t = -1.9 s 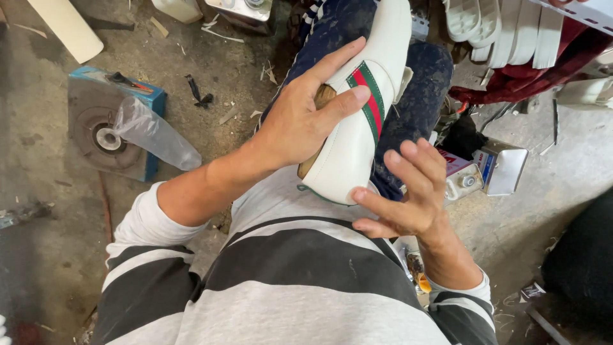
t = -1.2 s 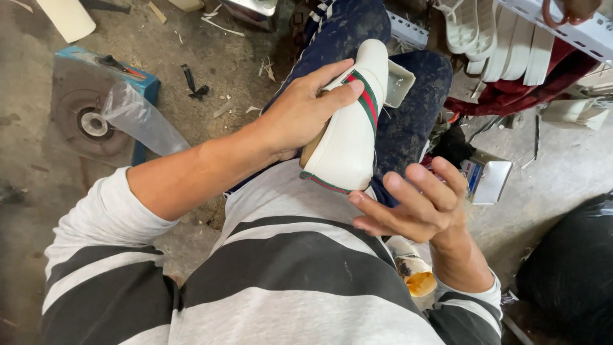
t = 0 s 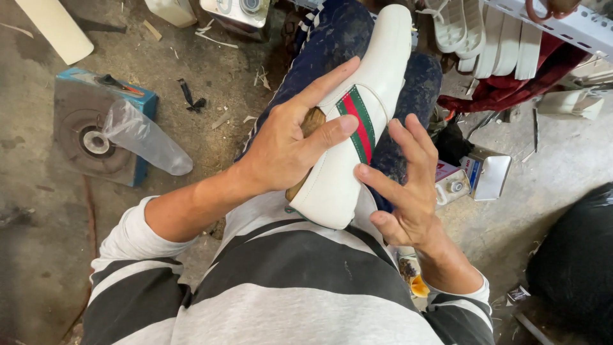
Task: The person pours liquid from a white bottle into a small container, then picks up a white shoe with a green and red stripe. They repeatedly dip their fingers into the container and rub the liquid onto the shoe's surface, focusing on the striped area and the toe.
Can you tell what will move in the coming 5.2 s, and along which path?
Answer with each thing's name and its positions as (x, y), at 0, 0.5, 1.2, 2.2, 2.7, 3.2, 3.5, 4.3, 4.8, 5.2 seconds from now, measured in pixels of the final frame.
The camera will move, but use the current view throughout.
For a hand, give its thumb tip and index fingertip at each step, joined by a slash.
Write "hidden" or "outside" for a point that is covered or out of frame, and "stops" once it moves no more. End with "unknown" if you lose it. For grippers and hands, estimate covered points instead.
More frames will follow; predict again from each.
white shoe with green and red stripe: (356, 120) (361, 90) (317, 88) (349, 130) (352, 134) (330, 90) (325, 89) (355, 121) stops
left hand: (351, 120)/(355, 63) (350, 148)/(316, 32) (294, 71)/(315, 53) (316, 119)/(325, 92) (320, 123)/(327, 95) (308, 58)/(323, 51) (307, 53)/(320, 47) (341, 89)/(348, 76) stops
right hand: (379, 216)/(359, 170) (394, 131)/(400, 98) (366, 120)/(381, 89) (420, 152)/(426, 102) (407, 166)/(425, 113) (382, 109)/(407, 77) (365, 104)/(380, 81) (371, 144)/(404, 92) (366, 159)/(382, 115) (374, 162)/(379, 118)

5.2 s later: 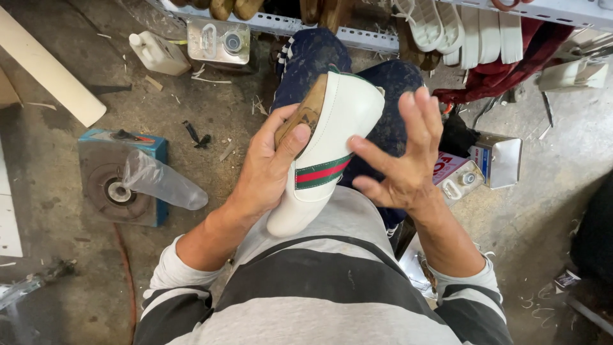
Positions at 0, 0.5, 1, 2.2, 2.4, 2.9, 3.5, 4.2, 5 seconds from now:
white shoe with green and red stripe: (324, 151) (325, 153) (327, 155) (289, 121) (311, 127) (325, 140) (323, 140) (312, 137) (287, 122)
left hand: (306, 127)/(312, 109) (301, 141)/(308, 115) (301, 143)/(307, 119) (270, 123)/(277, 93) (293, 137)/(297, 103) (314, 155)/(315, 96) (312, 159)/(308, 90) (296, 151)/(300, 106) (265, 117)/(289, 103)
right hand: (352, 185)/(349, 143) (384, 171)/(381, 124) (395, 174)/(380, 127) (362, 143)/(373, 125) (367, 174)/(376, 139) (346, 216)/(343, 171) (351, 227)/(337, 184) (352, 197)/(342, 151) (357, 135)/(371, 103)

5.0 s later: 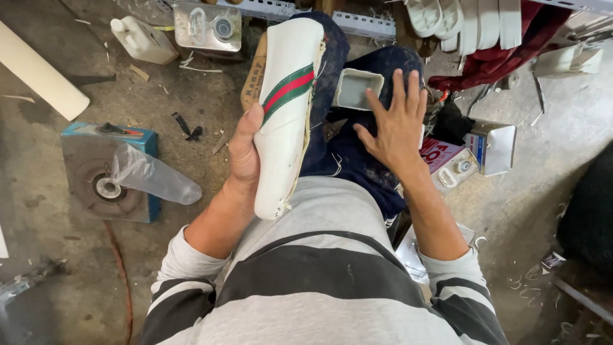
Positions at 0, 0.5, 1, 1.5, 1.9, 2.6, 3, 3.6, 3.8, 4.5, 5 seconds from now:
white shoe with green and red stripe: (285, 113) (290, 104) (324, 119) (318, 118) (309, 115) (297, 109) (287, 101) (313, 112) (311, 112) (303, 122) (291, 124)
left hand: (262, 107)/(287, 92) (275, 97)/(280, 79) (318, 119)/(312, 79) (307, 120)/(305, 82) (304, 113)/(293, 69) (288, 92)/(289, 85) (278, 80)/(278, 77) (305, 87)/(293, 62) (299, 100)/(278, 59) (286, 82)/(280, 85) (268, 84)/(269, 88)
right hand: (354, 124)/(368, 91) (362, 119)/(372, 100) (353, 201)/(342, 161) (334, 215)/(331, 173) (334, 228)/(325, 196) (355, 122)/(366, 90) (361, 115)/(375, 93) (356, 206)/(342, 160) (343, 223)/(330, 189) (330, 206)/(323, 197) (357, 115)/(377, 72)

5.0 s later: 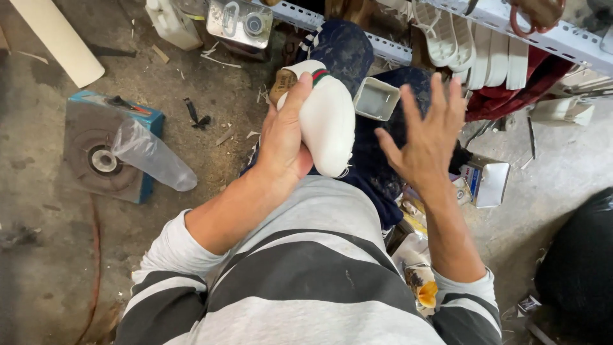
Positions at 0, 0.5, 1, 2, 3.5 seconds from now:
white shoe with green and red stripe: (322, 115) (314, 108) (324, 107) (318, 111) (312, 107)
left hand: (311, 72)/(305, 80) (302, 65)/(296, 72) (307, 70)/(306, 69) (306, 68)/(297, 79) (319, 143)/(330, 96)
right hand: (376, 122)/(402, 85) (373, 122)/(386, 103) (392, 158)/(398, 131) (343, 200)/(336, 162) (398, 91)/(395, 59)

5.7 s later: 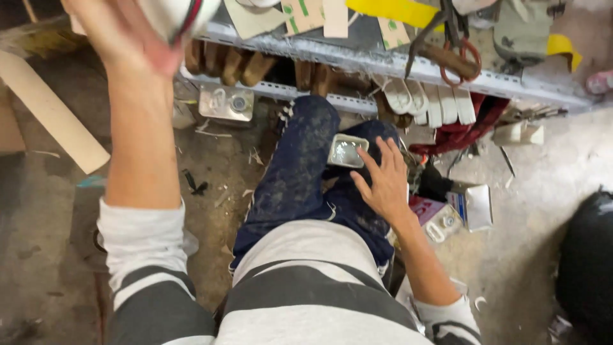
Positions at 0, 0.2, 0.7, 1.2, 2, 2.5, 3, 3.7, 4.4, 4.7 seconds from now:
white shoe with green and red stripe: (177, 14) (225, 147) (264, 181) (320, 217) (328, 221) (311, 210) (286, 196) (310, 220) stops
left hand: outside (180, 125)/(239, 108) (227, 157)/(280, 155) (318, 238)/(330, 166) (329, 246)/(338, 178) (309, 212)/(316, 160) (275, 169)/(289, 140) (314, 201)/(319, 159) stops
right hand: (351, 169)/(358, 148) (341, 174)/(347, 151) (348, 174)/(353, 154) (368, 240)/(377, 203) (367, 254)/(356, 220) (379, 175)/(381, 146) (343, 172)/(351, 155) (344, 227)/(339, 195) (343, 255)/(331, 230) (360, 238)/(340, 202)

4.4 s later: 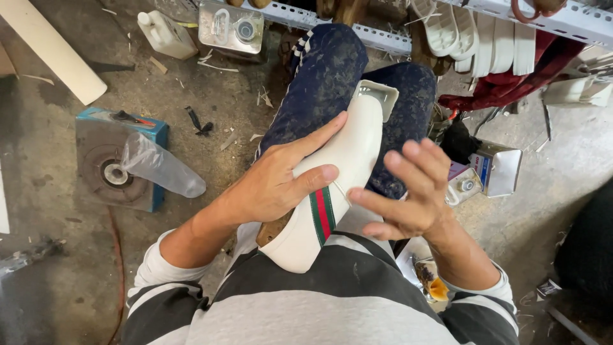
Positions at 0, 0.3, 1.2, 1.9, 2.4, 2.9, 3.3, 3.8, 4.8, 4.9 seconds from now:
white shoe with green and red stripe: (328, 187) (332, 187) (325, 185) (308, 129) (346, 151) (342, 153) (340, 153) (337, 150) (323, 120) (336, 122)
left hand: (335, 171)/(343, 117) (336, 173)/(345, 118) (328, 162)/(335, 119) (298, 119)/(301, 82) (327, 148)/(331, 102) (328, 156)/(335, 108) (326, 156)/(332, 109) (323, 154)/(326, 107) (314, 118)/(310, 70) (329, 126)/(325, 73)
right hand: (363, 229)/(351, 200) (388, 218)/(367, 170) (420, 137)/(400, 104) (371, 126)/(382, 107) (372, 202)/(369, 154) (374, 207)/(367, 163) (366, 221)/(354, 180) (396, 199)/(369, 163) (385, 149)/(388, 138) (381, 221)/(376, 182)

